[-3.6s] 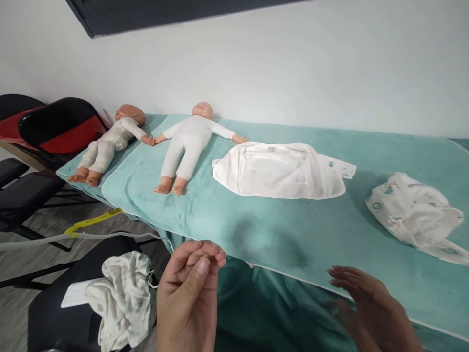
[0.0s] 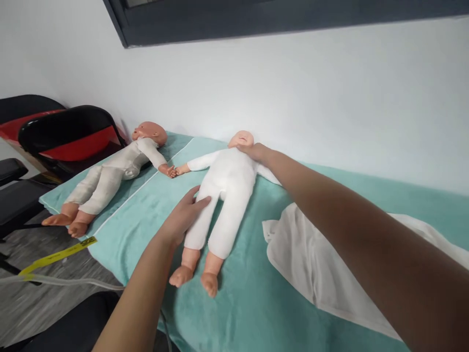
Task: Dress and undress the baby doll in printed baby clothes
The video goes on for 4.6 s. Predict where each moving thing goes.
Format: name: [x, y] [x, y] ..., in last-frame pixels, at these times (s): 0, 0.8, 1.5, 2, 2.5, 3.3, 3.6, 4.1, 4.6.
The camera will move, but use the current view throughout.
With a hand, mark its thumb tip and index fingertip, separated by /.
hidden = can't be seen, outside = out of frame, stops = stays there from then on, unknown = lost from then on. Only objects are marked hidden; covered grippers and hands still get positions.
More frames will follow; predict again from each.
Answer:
baby doll with white cloth body: [229, 183] outside outside [445, 299] [442, 294] [456, 303] [451, 299] [443, 300] [459, 311]
printed baby shirt: [337, 269] [337, 269] [337, 269] [333, 280] [336, 282] [353, 279] [340, 271] [359, 286] [374, 287]
left hand: [212, 197]/[210, 188] outside/[372, 266] [423, 335]/[384, 295] [304, 218]/[296, 217] [307, 223]/[305, 225] [290, 212]/[293, 211] [286, 212]/[289, 210] [369, 249]/[363, 245] [351, 250]/[328, 223]

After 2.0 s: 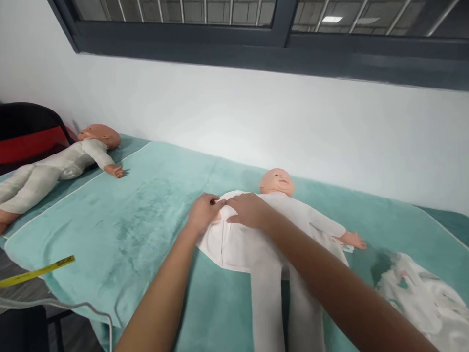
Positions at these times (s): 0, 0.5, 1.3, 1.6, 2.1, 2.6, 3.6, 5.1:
baby doll with white cloth body: [284, 240] [279, 235] [285, 239] [284, 237] [285, 241] [288, 244] [271, 245] [248, 239]
printed baby shirt: [233, 242] [236, 245] [235, 237] [231, 235] [237, 242] [237, 232] [258, 213] [250, 210]
left hand: [224, 202]/[222, 203] [223, 205]/[224, 208] [205, 196]/[209, 195] [204, 197]/[209, 195] [242, 213]/[242, 211] [237, 216]/[232, 202] [315, 263]/[320, 250] [308, 220]/[313, 212]
right hand: [229, 218]/[227, 210] [226, 219]/[231, 217] [240, 202]/[249, 206] [244, 200]/[255, 208] [246, 206]/[245, 208] unknown

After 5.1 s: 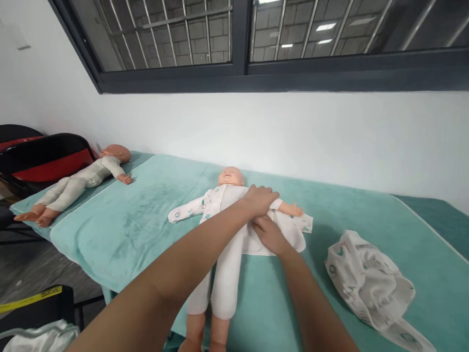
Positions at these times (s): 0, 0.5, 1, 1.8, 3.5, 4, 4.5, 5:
baby doll with white cloth body: [224, 225] [215, 223] [222, 223] [219, 229] [231, 226] [236, 223] [234, 230] [234, 230]
printed baby shirt: [231, 203] [258, 227] [263, 221] [232, 212] [233, 209] [239, 207] [240, 207] [238, 212]
printed baby pants: [368, 281] [368, 281] [368, 281] [368, 281] [368, 281] [368, 281] [368, 281] [362, 266]
left hand: [269, 205]/[274, 199] [244, 195]/[254, 193] [260, 208]/[265, 201] [226, 189]/[233, 182] [220, 206]/[219, 201] [191, 191]/[193, 192] [186, 199]/[180, 195] [200, 213]/[204, 206]
right hand: [255, 224]/[246, 218] [283, 209]/[286, 215] [293, 202]/[288, 202] [262, 245]/[241, 229] [256, 213]/[254, 205] [285, 204]/[279, 205] [289, 221]/[288, 218] [337, 271]/[351, 285]

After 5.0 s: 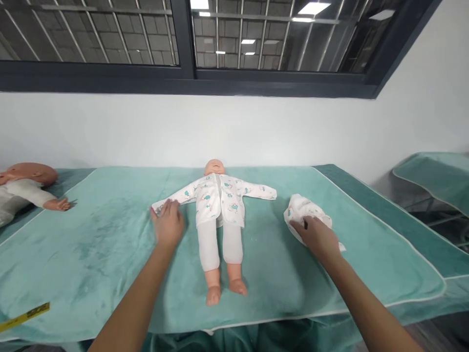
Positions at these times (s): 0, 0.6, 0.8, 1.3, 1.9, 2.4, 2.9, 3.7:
printed baby pants: [306, 215] [232, 207] [216, 207] [207, 220] [199, 239] [196, 236] [206, 239] [208, 257]
left hand: [180, 215]/[183, 206] [183, 215]/[185, 212] [207, 213]/[199, 192] [179, 192]/[175, 177] [200, 177]/[197, 179] [182, 176]/[188, 177] [191, 207]/[198, 190] [204, 220]/[209, 209]
right hand: [294, 221]/[303, 228] [237, 203]/[240, 197] [215, 194]/[216, 184] [214, 211]/[219, 204] [200, 224]/[205, 212] [192, 218]/[190, 217] [220, 191]/[204, 206] [209, 243]/[200, 239]

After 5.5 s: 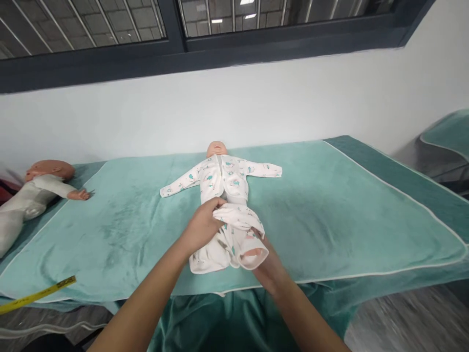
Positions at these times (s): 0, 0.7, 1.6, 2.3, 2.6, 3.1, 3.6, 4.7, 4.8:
printed baby pants: [229, 238] [224, 225] [226, 228] [223, 234] [226, 231] [225, 226] [225, 233] [232, 266] [231, 263]
left hand: [227, 221]/[231, 215] [211, 188]/[213, 184] [218, 206]/[221, 202] [205, 205]/[212, 202] [211, 214]/[216, 208] [213, 208]/[217, 201] [216, 219]/[220, 212] [212, 258]/[211, 250] [211, 249]/[209, 242]

